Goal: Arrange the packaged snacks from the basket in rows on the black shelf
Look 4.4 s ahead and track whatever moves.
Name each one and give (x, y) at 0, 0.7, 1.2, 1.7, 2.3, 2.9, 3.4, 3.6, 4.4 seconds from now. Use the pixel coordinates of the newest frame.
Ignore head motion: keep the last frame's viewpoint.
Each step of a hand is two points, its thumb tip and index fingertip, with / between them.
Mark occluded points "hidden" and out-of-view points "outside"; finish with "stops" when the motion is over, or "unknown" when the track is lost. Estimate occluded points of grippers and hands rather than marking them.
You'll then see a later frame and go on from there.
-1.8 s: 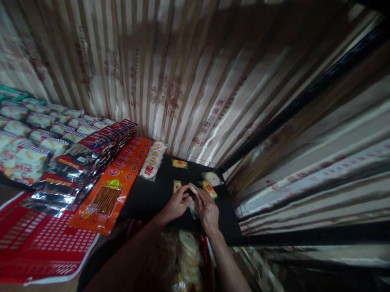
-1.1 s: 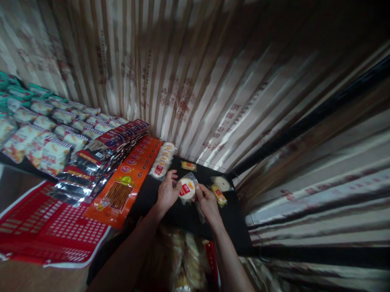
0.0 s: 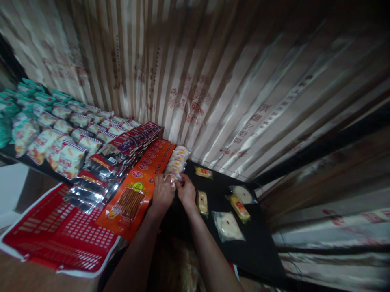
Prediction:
round white cake in clear wrapper: (228, 226) (235, 237) (226, 258) outside (181, 248) (171, 197) (170, 192) (170, 188) (168, 183)
left hand: (171, 185)/(170, 177) (196, 197)/(200, 194) (213, 275)/(221, 257) (198, 263)/(201, 260) (178, 234)/(174, 223) (166, 202)/(169, 191) (168, 199)/(172, 188) (169, 195)/(171, 185) (179, 234)/(184, 234)
right hand: (177, 181)/(179, 174) (217, 213)/(216, 204) (227, 271)/(220, 248) (216, 277)/(206, 262) (189, 252)/(184, 243) (173, 197)/(172, 197) (174, 189)/(176, 189) (174, 187)/(176, 188) (191, 237)/(184, 229)

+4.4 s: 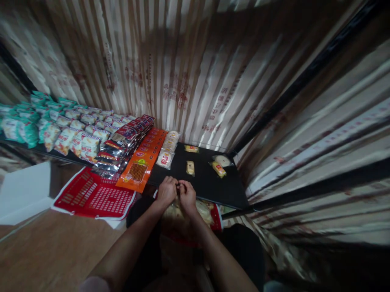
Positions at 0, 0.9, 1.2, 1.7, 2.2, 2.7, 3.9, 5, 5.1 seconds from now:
round white cake in clear wrapper: hidden (179, 203) (180, 201) (178, 196) (175, 199) (169, 180) (165, 163) stops
left hand: (174, 185)/(178, 186) (176, 207)/(177, 201) (175, 202)/(178, 200) (175, 193)/(177, 190) (174, 192)/(176, 187) (165, 187)/(169, 179) (162, 172)/(165, 162) (178, 182)/(185, 178) (183, 188)/(190, 185)
right hand: (182, 186)/(178, 183) (186, 210)/(181, 203) (188, 207)/(184, 199) (186, 197)/(185, 192) (177, 196)/(175, 186) (173, 179)/(173, 176) (169, 164)/(170, 163) (218, 166)/(215, 161) (222, 166)/(219, 161)

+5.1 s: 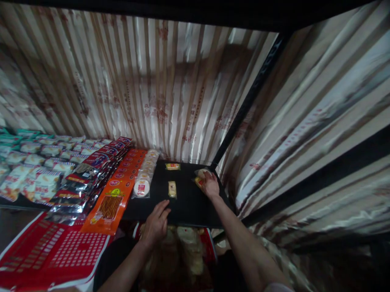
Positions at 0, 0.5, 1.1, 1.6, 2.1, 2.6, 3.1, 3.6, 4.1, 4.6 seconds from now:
round white cake in clear wrapper: (205, 174) (212, 185) (201, 216) (183, 221) (165, 223) (156, 211) (138, 195) (140, 190) stops
left hand: (162, 217)/(170, 211) (165, 220)/(173, 218) (165, 239)/(174, 236) (164, 240)/(167, 221) (157, 231)/(157, 227) (150, 223)/(149, 217) (135, 214)/(140, 201) (137, 211)/(139, 197) (137, 207)/(140, 197) (138, 204)/(139, 193)
right hand: (203, 181)/(199, 176) (211, 187)/(210, 186) (198, 237)/(203, 211) (185, 230)/(182, 222) (168, 224)/(170, 221) (155, 219)/(160, 215) (138, 198)/(143, 194) (142, 195)/(147, 187) (142, 194)/(149, 183) (143, 192)/(149, 181)

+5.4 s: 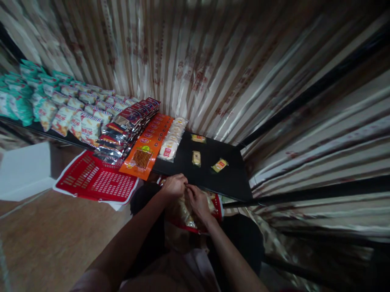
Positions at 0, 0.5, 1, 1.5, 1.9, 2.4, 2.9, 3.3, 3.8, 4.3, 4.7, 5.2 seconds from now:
round white cake in clear wrapper: hidden (186, 198) (196, 199) (207, 207) (201, 199) (202, 154) (195, 137) (213, 155) (203, 133) (191, 131) stops
yellow snack packet with red label: (199, 138) (199, 138) (199, 138) (199, 138) (199, 138) (199, 138) (199, 138) (199, 138) (199, 138) (199, 138) (199, 138) (217, 158)
small pale yellow snack packet: (196, 158) (196, 158) (196, 158) (196, 158) (196, 158) (196, 158) (196, 158) (196, 158) (196, 158) (196, 158) (196, 158) (209, 156)
left hand: (182, 184)/(186, 185) (181, 198)/(184, 198) (192, 198)/(195, 195) (205, 199)/(204, 195) (196, 196)/(195, 191) (196, 149)/(193, 142) (195, 136)/(190, 129) (206, 152)/(202, 144) (199, 139)/(201, 132) unknown
right hand: (189, 190)/(184, 186) (190, 199)/(186, 200) (205, 200)/(201, 200) (218, 212)/(213, 205) (211, 205)/(206, 200) (208, 153)/(206, 153) (197, 135)/(194, 140) (217, 153)/(217, 158) (206, 135)/(204, 137) (196, 133)/(197, 133) (198, 133)/(198, 133) (226, 153)/(223, 149)

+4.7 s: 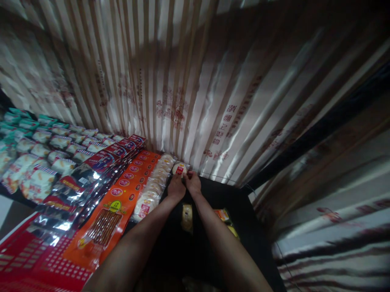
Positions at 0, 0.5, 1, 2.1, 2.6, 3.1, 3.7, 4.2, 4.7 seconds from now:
round white cake in clear wrapper: hidden hidden hidden outside outside (184, 283) (179, 202) (178, 182) (178, 175)
yellow snack packet with red label: (222, 215) (212, 214) (232, 220) stops
small pale yellow snack packet: (187, 217) (201, 212) (212, 224) stops
left hand: (179, 182)/(181, 174) (200, 208)/(199, 202) (198, 236)/(203, 229) outside outside/(177, 285) (173, 261)/(171, 236) (176, 218)/(182, 204) (177, 196)/(180, 184) (177, 190)/(180, 179)
right hand: (186, 175)/(187, 174) (223, 208)/(219, 200) (232, 255)/(224, 242) outside outside (195, 285)/(192, 268) (186, 205)/(186, 204) (183, 185)/(183, 185) (182, 179)/(182, 179)

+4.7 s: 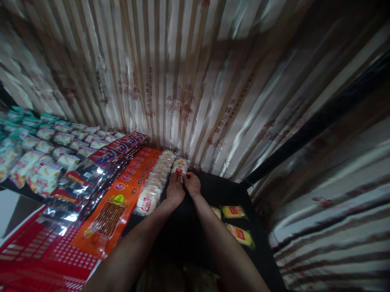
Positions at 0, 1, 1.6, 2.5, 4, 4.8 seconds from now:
round white cake in clear wrapper: hidden hidden outside outside (178, 198) (176, 177)
left hand: (178, 185)/(181, 174) (184, 221)/(190, 211) outside/(197, 291) (200, 285)/(204, 285) (175, 215)/(180, 202) (175, 195)/(179, 184)
right hand: (183, 174)/(183, 175) (190, 212)/(186, 203) outside/(204, 286) outside/(207, 287) (184, 200)/(182, 199) (183, 181)/(184, 180)

